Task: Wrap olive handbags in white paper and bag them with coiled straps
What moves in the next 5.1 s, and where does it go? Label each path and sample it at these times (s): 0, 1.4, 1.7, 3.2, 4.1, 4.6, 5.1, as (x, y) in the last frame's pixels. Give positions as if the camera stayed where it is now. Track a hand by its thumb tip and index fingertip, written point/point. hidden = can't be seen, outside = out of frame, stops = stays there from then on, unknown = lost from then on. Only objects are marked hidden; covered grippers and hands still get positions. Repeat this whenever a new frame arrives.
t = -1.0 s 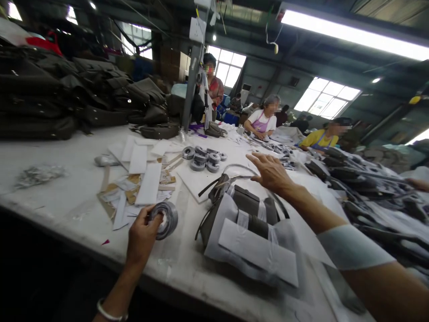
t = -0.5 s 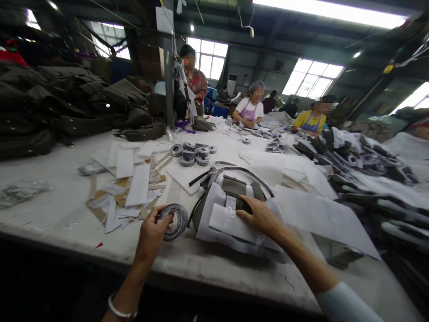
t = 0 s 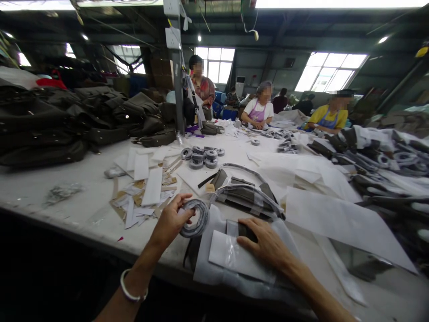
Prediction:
olive handbag with white wrapping: (241, 255) (238, 282) stops
coiled strap in plastic: (194, 217) (219, 227) (220, 227) (229, 222) (229, 233) stops
white and brown paper strip: hidden hidden hidden hidden hidden (194, 201) (225, 205)
left hand: (195, 208)/(192, 198) (208, 213)/(216, 206) (209, 212)/(214, 209) (174, 186)/(177, 185) (164, 222)/(166, 226) (189, 192)/(188, 195) (222, 202)/(222, 206)
right hand: (239, 237)/(238, 221) (217, 220)/(212, 216) (218, 218)/(220, 212) (229, 211)/(226, 209) (227, 226)/(222, 219) (219, 210)/(219, 214) (225, 219)/(226, 227)

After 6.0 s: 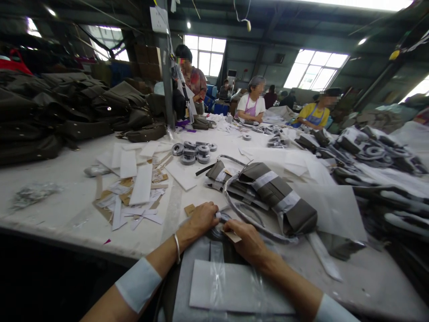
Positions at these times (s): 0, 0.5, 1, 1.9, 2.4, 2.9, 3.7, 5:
white and brown paper strip: (231, 235) (222, 223) (219, 220) (220, 212) (224, 206) (223, 209) (221, 214) (217, 209)
large white wrapping sheet: (332, 210) (332, 210) (332, 210) (332, 210) (332, 210) (332, 210) (332, 210) (335, 193)
left hand: (217, 218)/(217, 216) (219, 213)/(219, 211) (219, 199)/(213, 209) (220, 200)/(221, 200) (221, 204)/(220, 209) (224, 211)/(223, 212) (220, 217)/(217, 215) (219, 213)/(217, 214)
right hand: (228, 231)/(225, 235) (221, 213)/(218, 215) (220, 213)/(215, 212) (224, 210)/(220, 212) (222, 211)/(224, 207) (222, 215)/(222, 214) (224, 215)/(218, 217) (335, 196)/(351, 183)

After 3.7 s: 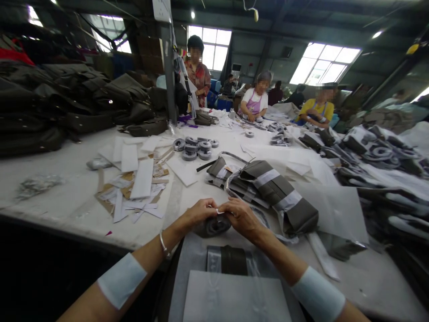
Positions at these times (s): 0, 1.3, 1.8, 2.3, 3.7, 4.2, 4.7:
large white wrapping sheet: (339, 210) (336, 194) (312, 162) (278, 158) (263, 174) stops
right hand: (224, 212)/(218, 214) (337, 196)/(355, 184) (352, 156)/(346, 155) (278, 171)/(276, 169) unknown

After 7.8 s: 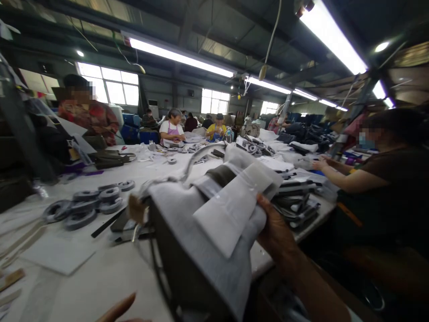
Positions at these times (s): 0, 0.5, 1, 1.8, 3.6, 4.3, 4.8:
large white wrapping sheet: (178, 202) (178, 202) (178, 202) (203, 177) (194, 173) (183, 197) (183, 197)
olive handbag with taped bands: (196, 215) (196, 215) (196, 215) (174, 233) outside outside outside

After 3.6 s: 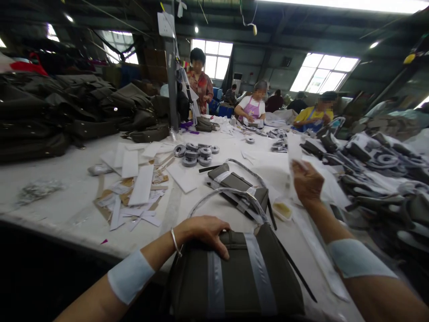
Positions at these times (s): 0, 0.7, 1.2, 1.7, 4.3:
large white wrapping sheet: (295, 161) (272, 179) stops
olive handbag with taped bands: (238, 273) (238, 280) (214, 255) (226, 267) (228, 286)
left hand: (228, 260)/(232, 236) (197, 219)/(199, 225) (201, 174)/(214, 172) (211, 235)/(213, 221) (189, 167)/(190, 163)
right hand: (291, 165)/(292, 161) (274, 219)/(272, 222) (236, 233)/(229, 228) (282, 249)/(272, 243) (253, 243)/(249, 240)

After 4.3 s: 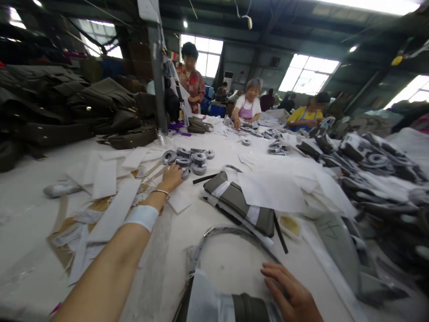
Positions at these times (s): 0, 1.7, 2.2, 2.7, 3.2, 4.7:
coiled strap in plastic: (183, 171) (227, 270) (227, 270) (227, 270) (227, 270) (223, 249)
white and brown paper strip: hidden hidden (134, 258) (170, 282) (230, 297) hidden
right hand: (266, 281)/(259, 274) (265, 287)/(261, 279) (266, 286)/(261, 280) (235, 293)/(229, 279) (255, 302)/(236, 298) (264, 274)/(261, 270)

